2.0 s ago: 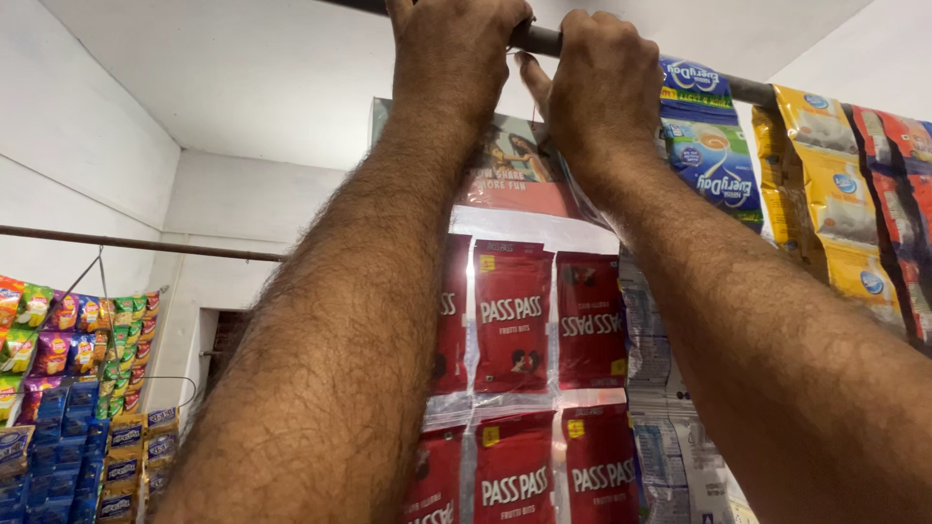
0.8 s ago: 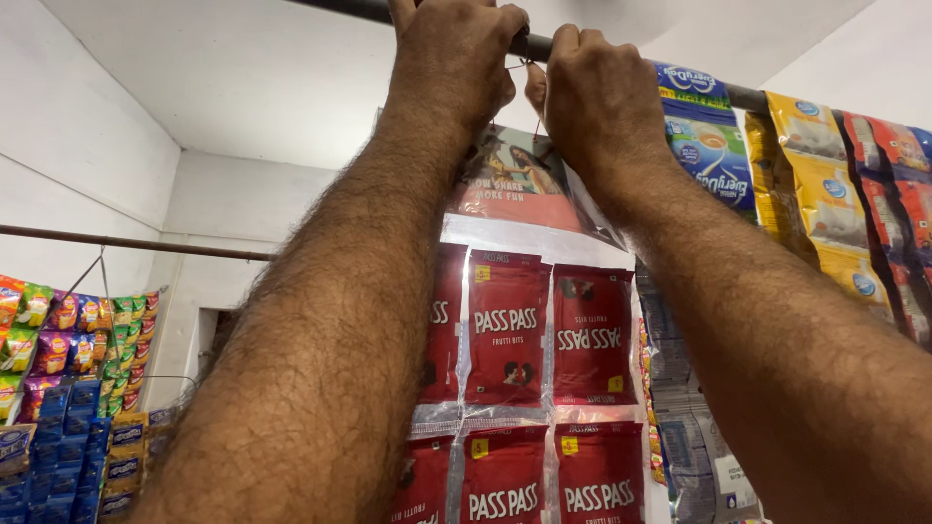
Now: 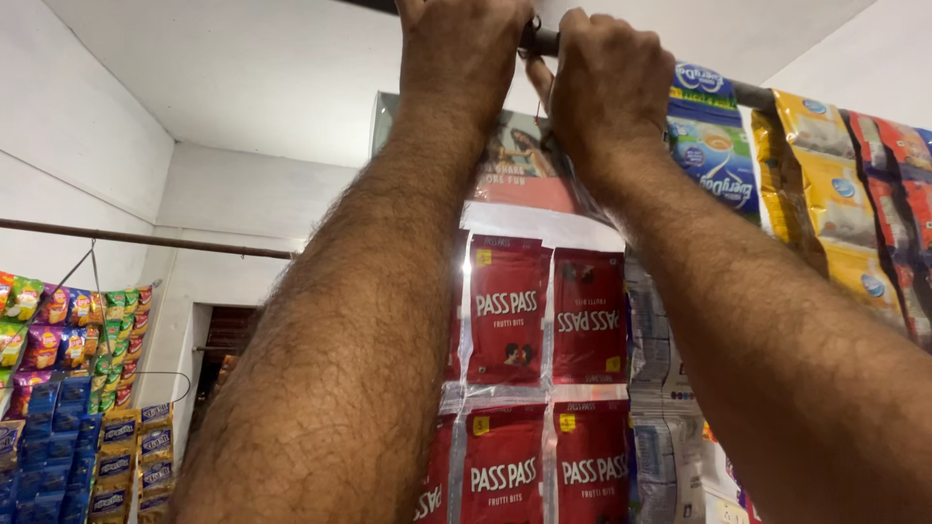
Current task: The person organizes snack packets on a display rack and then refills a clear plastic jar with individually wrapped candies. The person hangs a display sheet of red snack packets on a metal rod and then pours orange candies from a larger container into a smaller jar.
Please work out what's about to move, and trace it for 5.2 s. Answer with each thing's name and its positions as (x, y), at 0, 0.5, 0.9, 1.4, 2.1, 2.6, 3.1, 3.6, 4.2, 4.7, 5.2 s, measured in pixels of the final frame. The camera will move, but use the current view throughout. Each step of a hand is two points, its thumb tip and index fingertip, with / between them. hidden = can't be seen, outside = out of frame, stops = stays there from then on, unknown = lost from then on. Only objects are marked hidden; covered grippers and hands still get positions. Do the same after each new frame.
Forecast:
sheet of red Pass Pass packets: (507, 342) (505, 359) (505, 374) (516, 359) (510, 351) (501, 350) (527, 343) (508, 338) (546, 360) (558, 356) (525, 365)
left hand: (504, 32)/(511, 26) (520, 51)/(519, 12) (519, 74)/(522, 14) unknown
right hand: (535, 66)/(575, 47) (529, 68)/(583, 47) (520, 94)/(583, 41) (529, 77)/(580, 52) (531, 67)/(585, 47) (543, 50)/(582, 31) (560, 35)/(573, 46) (549, 67)/(581, 37) (556, 81)/(581, 44) (544, 82)/(585, 42) (556, 68)/(563, 70)

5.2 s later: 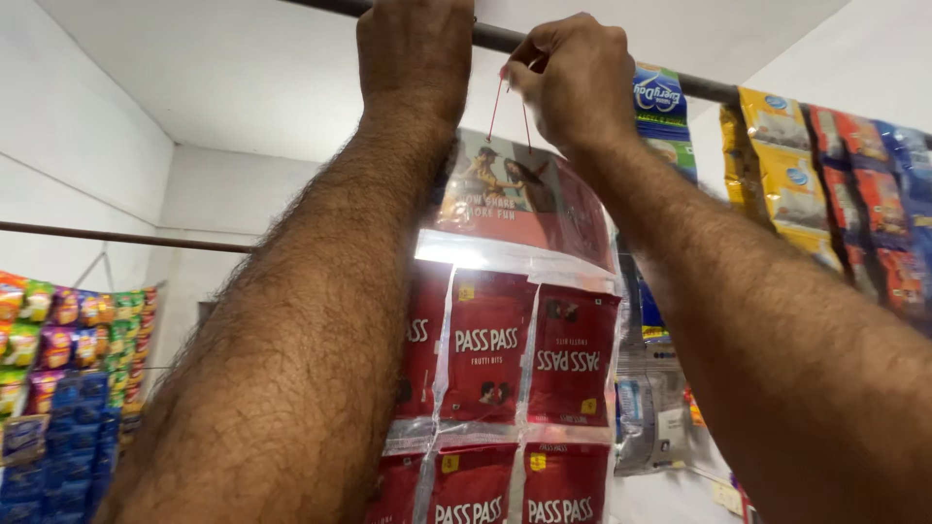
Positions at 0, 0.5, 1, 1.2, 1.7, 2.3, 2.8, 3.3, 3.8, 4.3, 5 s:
sheet of red Pass Pass packets: (488, 367) (485, 364) (500, 351) (491, 344) (465, 341) (458, 337) (459, 345) (474, 363) (451, 348) (505, 352) (449, 389)
left hand: (442, 17)/(439, 4) (473, 26)/(468, 28) (503, 62)/(476, 42) (490, 61)/(478, 38) (465, 37)/(467, 29) (463, 16)/(447, 0) (468, 22)/(446, 2) (474, 47)/(452, 6) (453, 16)/outside (508, 45)/(496, 21) (487, 132)/(485, 68)
right hand: (504, 68)/(511, 70) (495, 67)/(492, 64) (489, 38)/(494, 39) (489, 33)/(497, 34) (489, 32)/(484, 31) (492, 21)/(488, 31) (500, 26)/(493, 30) (497, 52)/(500, 57) (521, 51)/(526, 57) (528, 69)/(532, 72) (505, 148)/(519, 139)

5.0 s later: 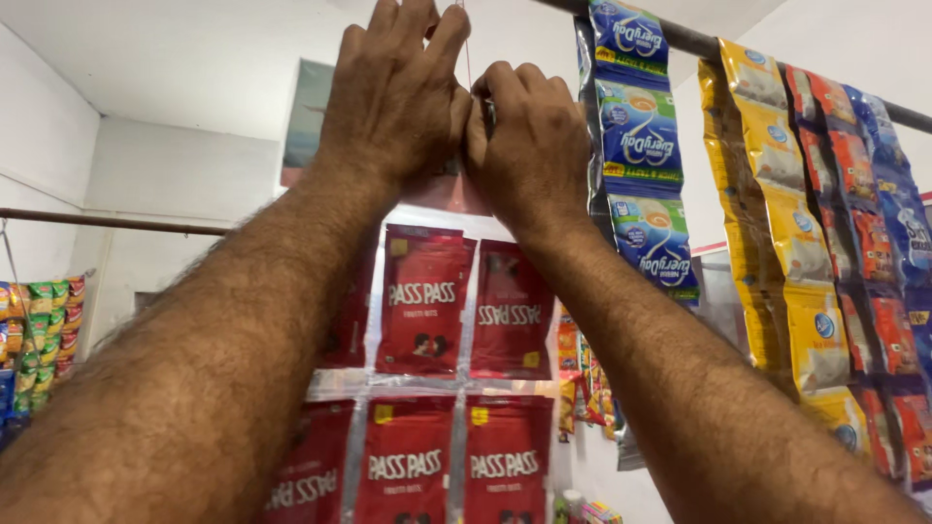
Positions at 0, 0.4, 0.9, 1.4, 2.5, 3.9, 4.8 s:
sheet of red Pass Pass packets: (419, 342) (428, 353) (468, 374) (431, 376) (405, 399) (412, 386) (412, 384)
left hand: (456, 87)/(453, 17) (448, 124)/(454, 51) (482, 301)/(473, 239) (532, 431)/(533, 362) outside/(241, 491) outside/(332, 509) outside/(326, 505)
right hand: (473, 103)/(487, 94) (474, 140)/(483, 92) (513, 351)/(516, 288) outside outside outside outside

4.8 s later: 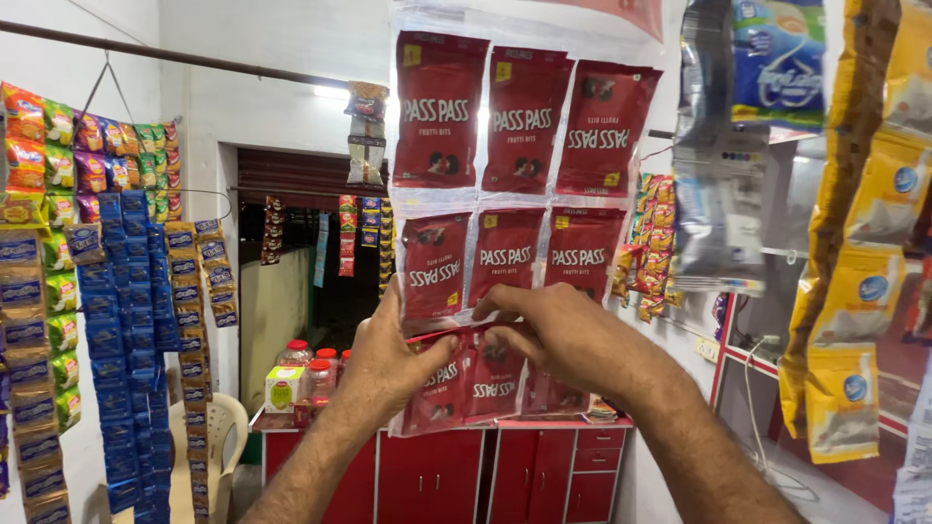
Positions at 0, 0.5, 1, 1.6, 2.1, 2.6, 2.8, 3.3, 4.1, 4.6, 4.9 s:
sheet of red Pass Pass packets: (517, 182) (524, 184) (543, 196) (517, 211) (458, 276) hidden hidden hidden hidden hidden hidden
left hand: (453, 339)/(432, 275) (474, 355)/(446, 294) (473, 354)/(485, 344) (414, 375)/(444, 346) (485, 383)/(521, 373) outside outside outside outside outside outside
right hand: (487, 341)/(479, 320) (495, 346)/(499, 321) (507, 341)/(518, 323) (515, 367)/(541, 330) (561, 435)/(584, 364) (740, 520)/(746, 480) outside/(798, 518) outside outside outside outside

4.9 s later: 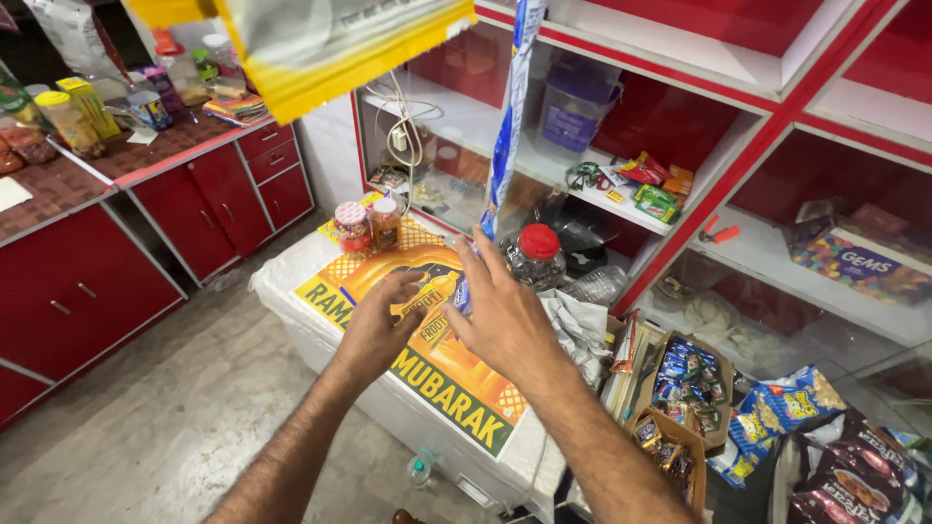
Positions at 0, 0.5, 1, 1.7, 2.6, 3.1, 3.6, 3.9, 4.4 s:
left hand: (427, 310)/(422, 274) (432, 308)/(427, 275) (440, 314)/(442, 293) (381, 331)/(382, 311) (318, 343)/(322, 323) (332, 298)/(336, 281) (352, 258)/(355, 243) (363, 247)/(369, 227) (387, 232)/(391, 214)
right hand: (445, 308)/(466, 237) (448, 303)/(479, 227) (453, 299)/(467, 234) (374, 333)/(378, 289) (313, 355)/(325, 321) (325, 306)/(338, 273) (351, 262)/(356, 232) (365, 245)/(367, 218) (392, 232)/(395, 207)

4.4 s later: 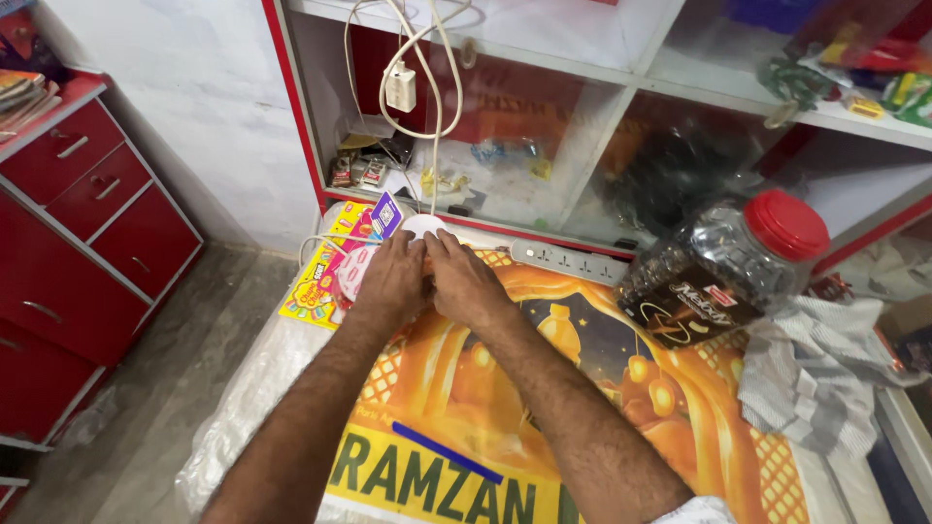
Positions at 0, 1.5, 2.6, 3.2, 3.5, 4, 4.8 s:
small white-lidded jar of orange candies: (424, 250) (472, 292) (465, 306) stops
blue pen: (447, 453) (447, 453) (437, 442) (510, 394) (517, 364) (530, 311) (524, 261)
left hand: (429, 285)/(425, 248) (468, 286)/(463, 259) (431, 453)/(441, 401) (449, 389)/(439, 388) (473, 379)/(460, 368) (525, 297)/(523, 289) (496, 247)/(485, 246)
right hand: (445, 285)/(433, 234) (468, 328)/(473, 283) (435, 465)/(417, 373) (461, 389)/(447, 343) (480, 384)/(483, 376) (529, 328)/(534, 330) (539, 250)/(550, 232)

